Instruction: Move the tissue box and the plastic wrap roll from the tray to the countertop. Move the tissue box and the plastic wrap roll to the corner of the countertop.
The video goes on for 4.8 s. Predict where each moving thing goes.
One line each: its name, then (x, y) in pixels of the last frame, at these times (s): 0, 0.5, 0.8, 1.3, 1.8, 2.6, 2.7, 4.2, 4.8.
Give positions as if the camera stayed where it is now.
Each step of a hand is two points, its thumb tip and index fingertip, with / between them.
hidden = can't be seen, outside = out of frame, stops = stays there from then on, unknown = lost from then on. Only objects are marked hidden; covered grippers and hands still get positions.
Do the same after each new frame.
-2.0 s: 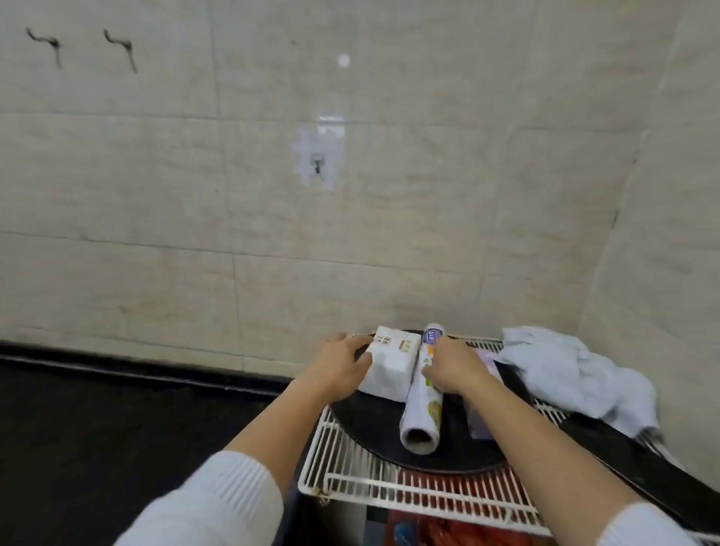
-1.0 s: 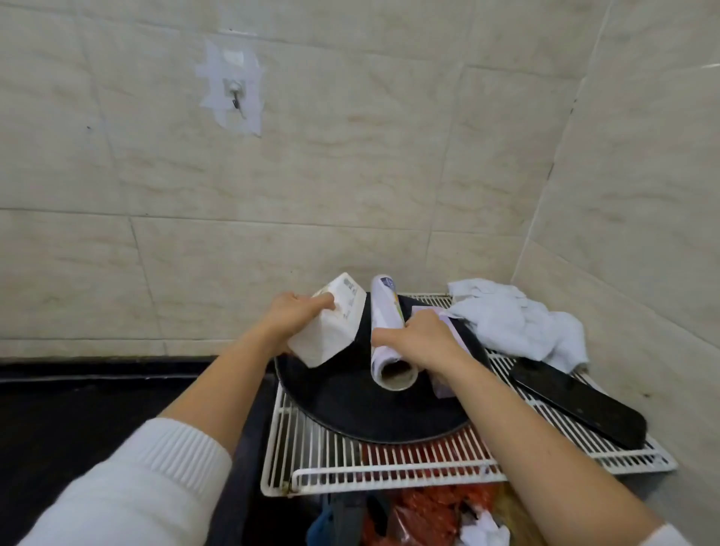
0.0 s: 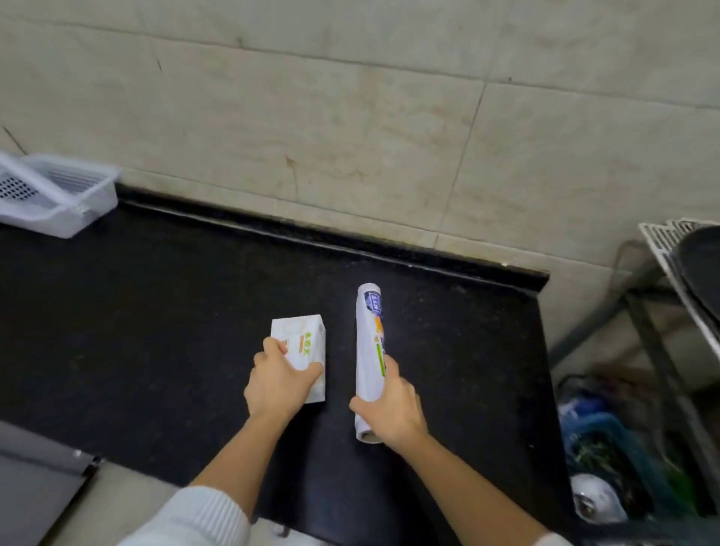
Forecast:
white rectangular tissue pack: (300, 356) (302, 358) (289, 354) (289, 354) (289, 354) (289, 354) (289, 354) (253, 350) outside
thick white plastic wrap roll: (370, 361) (365, 367) (368, 349) (368, 349) (368, 349) (368, 349) (368, 349) (339, 355) outside
printed plastic wrap packaging sleeve: (370, 359) (366, 365) (368, 349) (368, 349) (368, 349) (368, 349) (368, 349) (339, 353) outside
purple and white cardboard box: outside outside outside outside outside (490, 323) (447, 365) (433, 417) (433, 417)
left hand: (317, 365)/(283, 353) (321, 360)/(296, 341) (431, 296)/(418, 281) outside outside (393, 361)/(386, 340) (336, 407)/(334, 385) (264, 363)/(237, 323) outside
right hand: (353, 401)/(381, 360) (355, 382)/(382, 348) (490, 309)/(509, 278) outside outside (492, 340)/(507, 296) (444, 378)/(460, 342) (319, 364)/(357, 338) outside/(38, 325)

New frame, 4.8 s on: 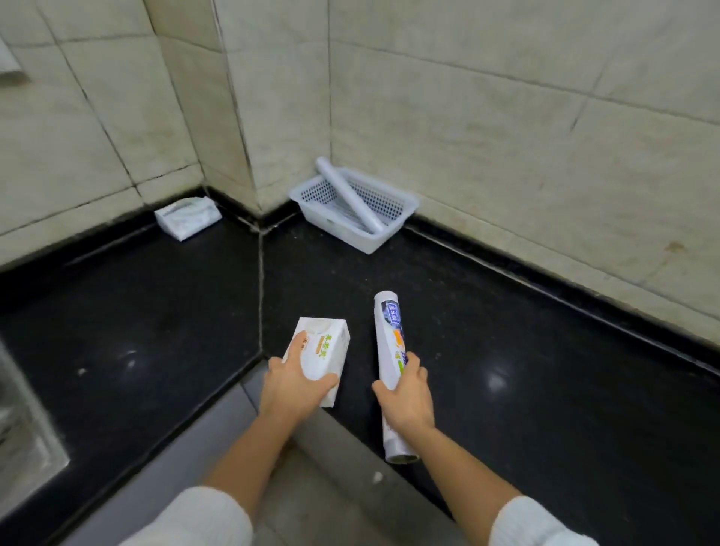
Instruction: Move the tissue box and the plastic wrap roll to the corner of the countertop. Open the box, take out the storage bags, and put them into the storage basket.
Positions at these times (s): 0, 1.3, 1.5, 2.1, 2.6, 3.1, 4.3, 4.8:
white rectangular tissue pack: (318, 358) (215, 225) stops
thick white plastic wrap roll: (394, 375) (291, 261) stops
printed plastic wrap packaging sleeve: (394, 373) (291, 261) stops
purple and white cardboard box: outside outside outside outside outside outside (540, 446) (351, 336)
left hand: (332, 372)/(301, 329) (215, 236)/(211, 209) (217, 236)/(209, 210) (390, 325)/(394, 302) outside/(635, 513) outside (480, 447)/(467, 437) (313, 332)/(321, 348)
right hand: (374, 382)/(404, 356) (277, 267)/(293, 238) (273, 264)/(292, 234) (416, 345)/(451, 326) outside outside (538, 452)/(561, 432) (342, 326)/(359, 325)

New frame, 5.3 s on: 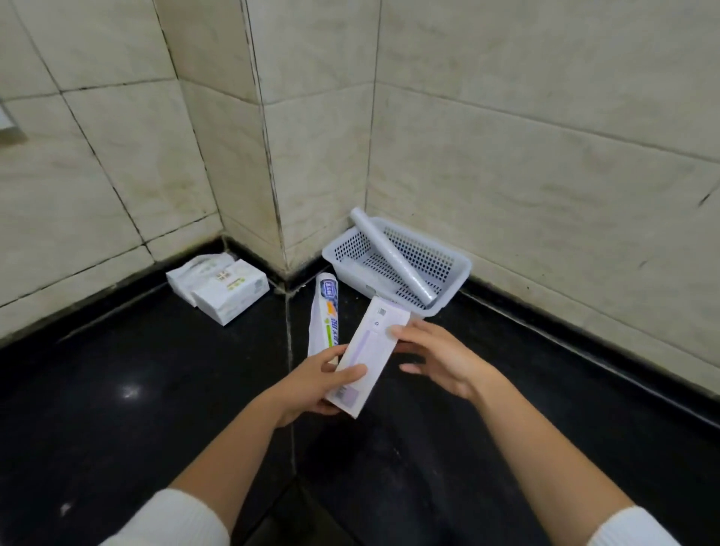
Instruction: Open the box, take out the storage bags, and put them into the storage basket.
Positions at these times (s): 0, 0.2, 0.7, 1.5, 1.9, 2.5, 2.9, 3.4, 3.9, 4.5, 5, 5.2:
purple and white cardboard box: (368, 356) (359, 340) (376, 308) (372, 299) (371, 300) (373, 307) (378, 313) (369, 306) (376, 298) (438, 388) (427, 390) (427, 390)
bundle of clear storage bags: hidden hidden hidden hidden hidden (415, 304) (423, 318) (427, 321) (436, 324) (470, 294) (418, 278) (401, 293)
left hand: (367, 369)/(361, 350) (353, 350)/(355, 332) (362, 346)/(365, 306) (361, 335)/(362, 293) (355, 336)/(364, 290) (352, 335)/(367, 292) (355, 335)/(371, 294) (344, 322)/(359, 283) (347, 315)/(361, 275) (399, 384)/(427, 354) (372, 288)/(368, 270) (366, 290)/(362, 273)
right hand: (388, 332)/(380, 329) (396, 295)/(390, 298) (432, 274)/(420, 286) (410, 291)/(402, 279) (392, 291)/(396, 274) (393, 311)/(397, 291) (406, 320)/(420, 328) (424, 322)/(426, 319) (435, 323)/(434, 330) (467, 298)/(467, 296) (430, 278)/(429, 286) (410, 291)/(407, 285)

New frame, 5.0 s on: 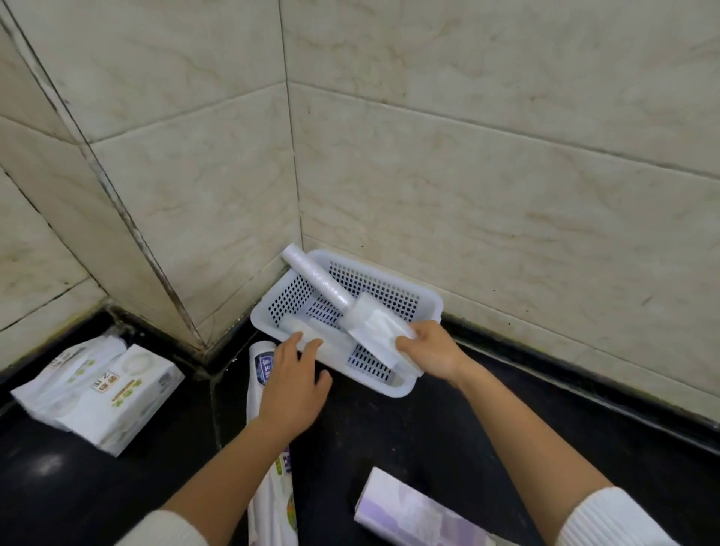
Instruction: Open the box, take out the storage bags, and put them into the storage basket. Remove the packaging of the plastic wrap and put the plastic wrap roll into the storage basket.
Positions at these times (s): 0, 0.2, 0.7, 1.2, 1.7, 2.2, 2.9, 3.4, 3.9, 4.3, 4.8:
thick white plastic wrap roll: (271, 455) (271, 455) (271, 455) (269, 447) (281, 443) (283, 450) (345, 320) (333, 302) (333, 305) (307, 315) (307, 315)
printed plastic wrap packaging sleeve: (271, 455) (271, 455) (271, 455) (270, 446) (287, 449) (269, 468) (247, 458) (256, 433) stops
bundle of clear storage bags: (382, 335) (363, 356) stops
left hand: (325, 367)/(316, 339) (317, 366)/(309, 339) (269, 375)/(260, 349) (241, 492)/(250, 492) (276, 494)/(277, 492) (263, 498)/(259, 493) (264, 381)/(249, 361) (307, 347)/(299, 326) (308, 347)/(299, 326) (215, 329)/(209, 304) (50, 428)/(39, 409)
right hand: (398, 343)/(398, 350) (374, 356)/(369, 351) (355, 345)/(363, 335) (257, 481)/(266, 465) (276, 483)/(299, 504) (274, 491)/(297, 483) (363, 349)/(379, 349) (355, 346)/(365, 323) (355, 341)/(368, 317) (275, 323)/(290, 298) (138, 424)/(144, 375)

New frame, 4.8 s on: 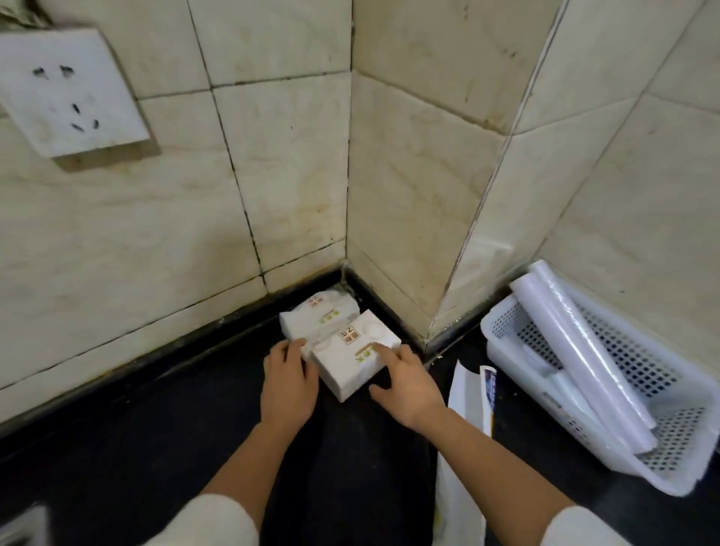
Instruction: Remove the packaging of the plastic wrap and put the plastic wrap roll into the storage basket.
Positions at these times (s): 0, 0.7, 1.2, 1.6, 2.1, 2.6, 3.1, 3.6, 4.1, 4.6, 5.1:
white rectangular tissue pack: (356, 353) (339, 329) (325, 314) stops
thick white plastic wrap roll: (583, 362) (583, 362) (583, 362) (583, 362) (578, 338) (578, 337) (614, 316) (596, 316) (599, 314) (614, 351) (614, 351)
crumpled white tissue pack: (318, 316) (321, 280) stops
thin shiny plastic wrap roll: (594, 343) (594, 343) (594, 343) (594, 343) (594, 343) (594, 343) (583, 344) (574, 347) (577, 343) stops
left hand: (311, 357)/(302, 337) (296, 296)/(295, 291) (304, 300)/(298, 289) (358, 324)/(355, 300) (546, 384)/(532, 354) (553, 374)/(537, 338) (569, 344)/(580, 322) (555, 349)/(566, 329) (576, 352)/(582, 325) (505, 499)/(475, 437) (470, 545)/(473, 485)
right hand: (370, 384)/(377, 342) (347, 348)/(354, 315) (332, 319)/(346, 310) (399, 345)/(409, 337) (582, 365)/(593, 350) (570, 365)/(584, 349) (606, 332)/(617, 322) (592, 344)/(595, 334) (596, 365)/(616, 331) outside outside

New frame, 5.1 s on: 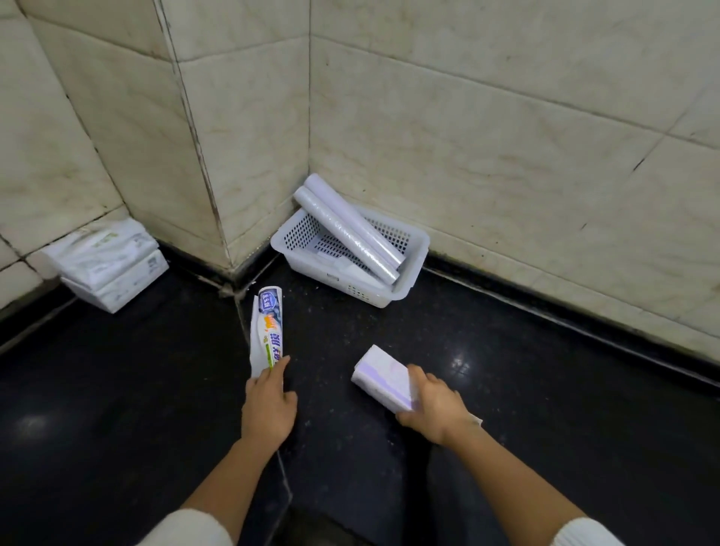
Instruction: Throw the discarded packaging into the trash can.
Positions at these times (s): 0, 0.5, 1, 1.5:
printed plastic wrap packaging sleeve: (267, 343) (211, 437) outside hidden
purple and white cardboard box: (399, 388) (364, 466) outside hidden
left hand: (289, 390)/(284, 353) outside/(250, 492) unknown
right hand: (397, 413)/(408, 369) (362, 484)/(359, 427) outside unknown

